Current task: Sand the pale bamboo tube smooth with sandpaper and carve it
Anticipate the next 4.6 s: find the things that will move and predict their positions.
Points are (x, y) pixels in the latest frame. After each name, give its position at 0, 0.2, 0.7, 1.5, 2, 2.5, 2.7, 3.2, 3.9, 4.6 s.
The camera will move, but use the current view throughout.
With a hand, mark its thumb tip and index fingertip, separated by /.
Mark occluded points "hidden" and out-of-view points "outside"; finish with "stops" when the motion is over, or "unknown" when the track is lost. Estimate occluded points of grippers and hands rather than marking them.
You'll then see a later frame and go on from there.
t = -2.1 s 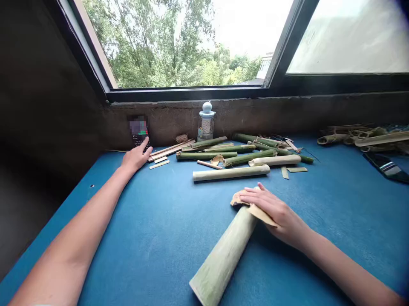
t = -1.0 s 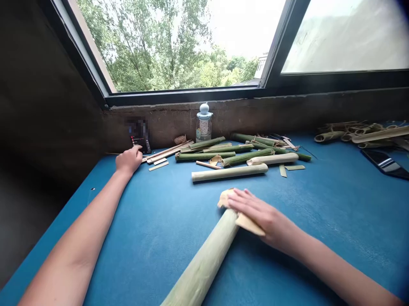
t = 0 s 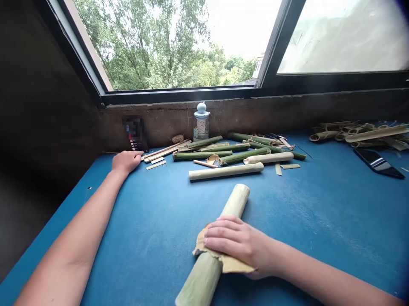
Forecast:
thick pale bamboo tube: (215, 247) (230, 230) (232, 230) (234, 230) (228, 226) (239, 235) (241, 230) (237, 233) (239, 233) (231, 233)
tan sandpaper sheet: (220, 253) (237, 199) (228, 209) (234, 196) (225, 242) (234, 216) (247, 185) (241, 192) (239, 205) (238, 197)
left hand: (138, 157)/(142, 153) (138, 156)/(142, 152) (141, 140)/(129, 125) (125, 138)/(120, 135) (136, 143)/(134, 145) (131, 140)/(135, 143) (130, 141)/(134, 145) (133, 142)/(135, 146) (132, 149)/(136, 149) (136, 153)/(135, 146)
right hand: (223, 262)/(203, 242) (237, 206)/(225, 200) (235, 220)/(220, 202) (235, 217)/(221, 201) (232, 243)/(214, 218) (242, 218)/(225, 208) (245, 197)/(232, 190) (240, 207)/(226, 196) (239, 216)/(225, 208) (237, 209)/(223, 198)

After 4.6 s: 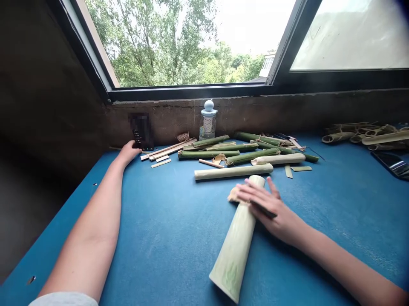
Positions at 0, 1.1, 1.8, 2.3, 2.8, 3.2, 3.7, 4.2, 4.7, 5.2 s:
thick pale bamboo tube: (240, 238) (241, 241) (231, 232) (251, 239) (306, 251) (215, 227) (207, 221) (208, 229) (210, 230) (208, 238)
tan sandpaper sheet: (247, 200) (241, 209) (248, 186) (282, 166) (308, 165) (269, 187) (248, 181) (254, 188) (251, 190) (225, 229)
left hand: (141, 150)/(141, 143) (146, 151)/(140, 143) (106, 122)/(107, 114) (216, 221)/(255, 225) (280, 259)/(264, 230) (197, 262)/(182, 255) (183, 255)/(187, 232) (181, 264)/(190, 241) (182, 268)/(199, 247) (184, 271)/(197, 248)
right hand: (246, 213)/(231, 200) (244, 216)/(229, 203) (247, 207)/(233, 189) (289, 163)/(287, 159) (318, 160)/(306, 158) (259, 191)/(252, 177) (240, 180)/(232, 178) (253, 189)/(241, 179) (243, 192)/(234, 185) (232, 221)/(216, 211)

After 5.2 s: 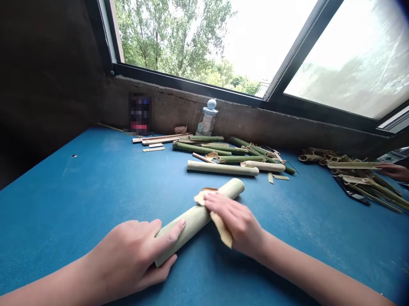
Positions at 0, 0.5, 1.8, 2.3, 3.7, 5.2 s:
thick pale bamboo tube: (196, 219) (192, 206) (186, 199) (196, 209) (195, 212) (198, 222)
tan sandpaper sheet: (213, 212) (233, 180) (207, 193) (230, 178) (229, 174) (221, 185)
left hand: (167, 250)/(184, 227) (159, 223)/(163, 218) unknown
right hand: (221, 206)/(208, 195) (228, 192)/(217, 179) (215, 202)/(200, 191) (229, 182)/(221, 167) (224, 190)/(223, 163) (221, 176)/(220, 187)

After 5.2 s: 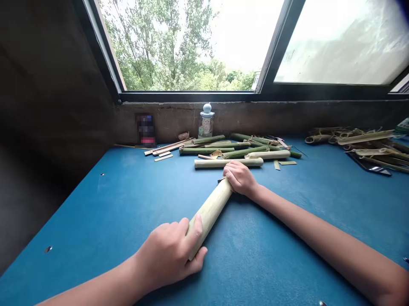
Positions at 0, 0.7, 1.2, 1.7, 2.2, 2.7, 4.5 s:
thick pale bamboo tube: (211, 211) (210, 214) (213, 220) (212, 207) (211, 201) (210, 194) (209, 215)
tan sandpaper sheet: (227, 178) (225, 183) (235, 177) (235, 164) (243, 163) (258, 155) (236, 173)
right hand: (225, 170)/(226, 180) (206, 197)/(212, 201) (216, 191)/(218, 196) (232, 159)/(232, 171) (248, 150)/(240, 162) (270, 144)/(249, 155) (231, 162)/(233, 168)

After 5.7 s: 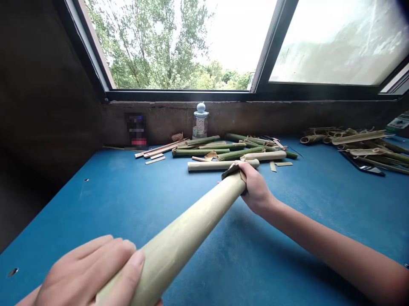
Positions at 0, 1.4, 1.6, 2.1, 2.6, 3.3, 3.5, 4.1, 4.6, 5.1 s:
thick pale bamboo tube: (189, 231) (177, 232) (183, 204) (199, 201) (191, 197) (208, 205) (218, 198) (218, 204) (222, 204) (224, 206)
tan sandpaper sheet: (234, 172) (225, 184) (234, 172) (224, 176) (225, 167) (231, 183) (228, 185) (221, 193) (253, 175) hidden
left hand: (147, 279)/(143, 257) (134, 275)/(138, 248) (143, 223)/(142, 211) (152, 192)/(158, 197) (151, 212)/(135, 206) (205, 216)/(179, 218) (217, 212)/(192, 214) (204, 217)/(197, 223) (210, 227)/(210, 225) (213, 241)/(209, 245)
right hand: (235, 165)/(233, 170) (223, 173)/(217, 183) (236, 158)/(235, 171) (225, 168)/(216, 169) (230, 167)/(224, 172) (221, 178)/(228, 188) (212, 187)/(217, 195) (216, 194)/(216, 194) (226, 177)/(230, 188) (223, 197)/(223, 200)

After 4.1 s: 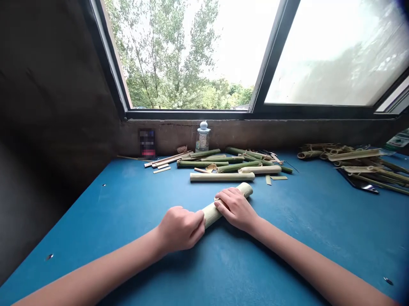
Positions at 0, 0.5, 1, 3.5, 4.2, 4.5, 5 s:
thick pale bamboo tube: (215, 211) (218, 211) (219, 213) (225, 205) (224, 207) (223, 204) (226, 201)
tan sandpaper sheet: (218, 201) (247, 187) hidden (225, 190) (231, 190) (225, 190) (210, 202)
left hand: (202, 221)/(196, 227) (206, 229)/(206, 228) (208, 241)/(204, 244) (206, 178)/(210, 180) (147, 140)/(143, 129) (140, 147)/(142, 141) (144, 150)/(147, 139)
right hand: (213, 202)/(214, 203) (223, 188)/(227, 198) (219, 205)/(219, 208) (230, 195)/(221, 189) (247, 197)/(228, 185) (236, 193)/(224, 186) (226, 213)/(209, 207)

